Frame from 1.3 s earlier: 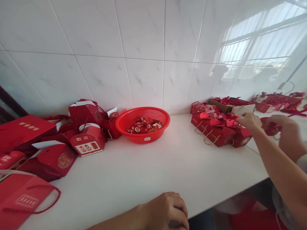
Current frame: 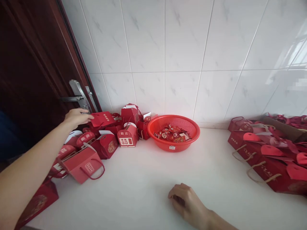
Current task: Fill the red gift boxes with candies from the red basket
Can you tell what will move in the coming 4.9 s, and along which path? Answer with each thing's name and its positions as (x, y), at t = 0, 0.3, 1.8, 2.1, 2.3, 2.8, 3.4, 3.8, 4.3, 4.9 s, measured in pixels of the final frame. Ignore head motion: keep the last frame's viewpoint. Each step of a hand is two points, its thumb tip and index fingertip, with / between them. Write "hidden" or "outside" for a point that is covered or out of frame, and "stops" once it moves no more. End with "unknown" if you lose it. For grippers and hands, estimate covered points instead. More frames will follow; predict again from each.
red gift box with cord handles: (102, 121) hidden (180, 178) (181, 178) (181, 178) (182, 177) (185, 186) (189, 192) (189, 192) (189, 183)
right hand: (175, 200)/(169, 204) (176, 186)/(173, 186) (186, 170)/(185, 156) (189, 167)/(188, 167) (192, 164)/(188, 153) (197, 157)/(193, 159) (195, 167)/(196, 157) (203, 152)/(203, 163) (208, 156)/(206, 151) (193, 172)/(199, 181)

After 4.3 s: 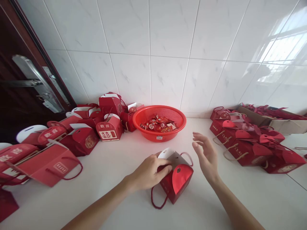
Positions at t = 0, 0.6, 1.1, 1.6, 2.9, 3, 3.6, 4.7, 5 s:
red gift box with cord handles: (175, 178) (176, 169) (172, 161) stops
handful of red wrapped candies: hidden hidden hidden hidden hidden hidden (158, 121) (158, 115) (169, 116)
left hand: (170, 165)/(173, 173) (165, 151)/(161, 159) (161, 158)/(170, 154) (160, 163)/(162, 168) (152, 135)/(154, 130) (158, 129)/(158, 126) (164, 118)/(165, 118) (163, 113)/(161, 112) (162, 114)/(160, 118)
right hand: (193, 143)/(192, 139) (179, 160)/(184, 167) (184, 156)/(180, 146) (184, 160)/(178, 143) (186, 148)/(182, 147) (186, 147)/(182, 147) (185, 147)/(182, 148) (156, 119)/(160, 117) (168, 112)/(172, 114)

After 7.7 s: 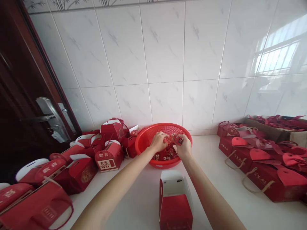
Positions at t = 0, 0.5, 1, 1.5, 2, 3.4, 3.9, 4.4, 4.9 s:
left hand: (166, 144)/(169, 140) (168, 157)/(169, 154) (170, 155)/(177, 150) (166, 150)/(169, 151) (166, 145)/(169, 139) (170, 132)/(167, 134) (172, 133)/(171, 133) stops

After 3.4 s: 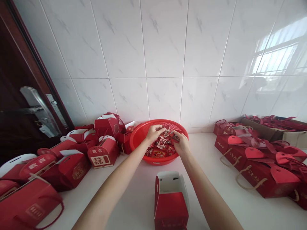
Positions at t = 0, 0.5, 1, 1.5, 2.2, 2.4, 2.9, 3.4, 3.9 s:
left hand: (168, 129)/(165, 131) (169, 130)/(168, 130) (168, 129)/(167, 129) (169, 129)/(168, 130) (169, 129)/(169, 128) (166, 124)/(168, 129) (167, 145)/(166, 145) (163, 145)/(161, 142) (172, 154)/(173, 152)
right hand: (172, 130)/(175, 132) (172, 131)/(175, 132) (172, 130)/(175, 131) (172, 130)/(175, 131) (173, 129)/(175, 131) (173, 129)/(176, 131) (175, 128)/(178, 131) (176, 128)/(179, 131) (181, 129)/(183, 131)

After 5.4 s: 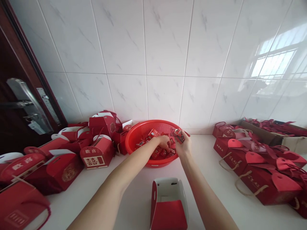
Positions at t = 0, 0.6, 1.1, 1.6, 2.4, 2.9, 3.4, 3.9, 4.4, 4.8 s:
left hand: (169, 150)/(169, 150) (164, 138)/(162, 136) (161, 140)/(160, 134) (158, 139)/(160, 137) unknown

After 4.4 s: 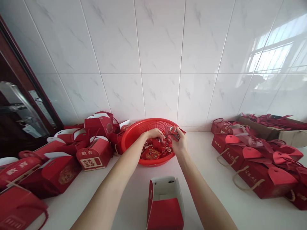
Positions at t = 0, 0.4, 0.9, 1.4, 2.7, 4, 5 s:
red gift box with cord handles: (165, 204) (165, 204) (165, 204) (165, 204) (165, 204) (166, 204) (169, 191)
handful of red wrapped candies: (175, 133) (175, 133) (175, 132) (175, 133) (175, 128) (174, 148) (170, 165)
right hand: (176, 127)/(178, 130) (176, 127)/(178, 130) (176, 127)/(178, 130) (176, 126)/(177, 129) (176, 121)/(176, 122) (174, 138)/(173, 136) (167, 162)/(165, 165)

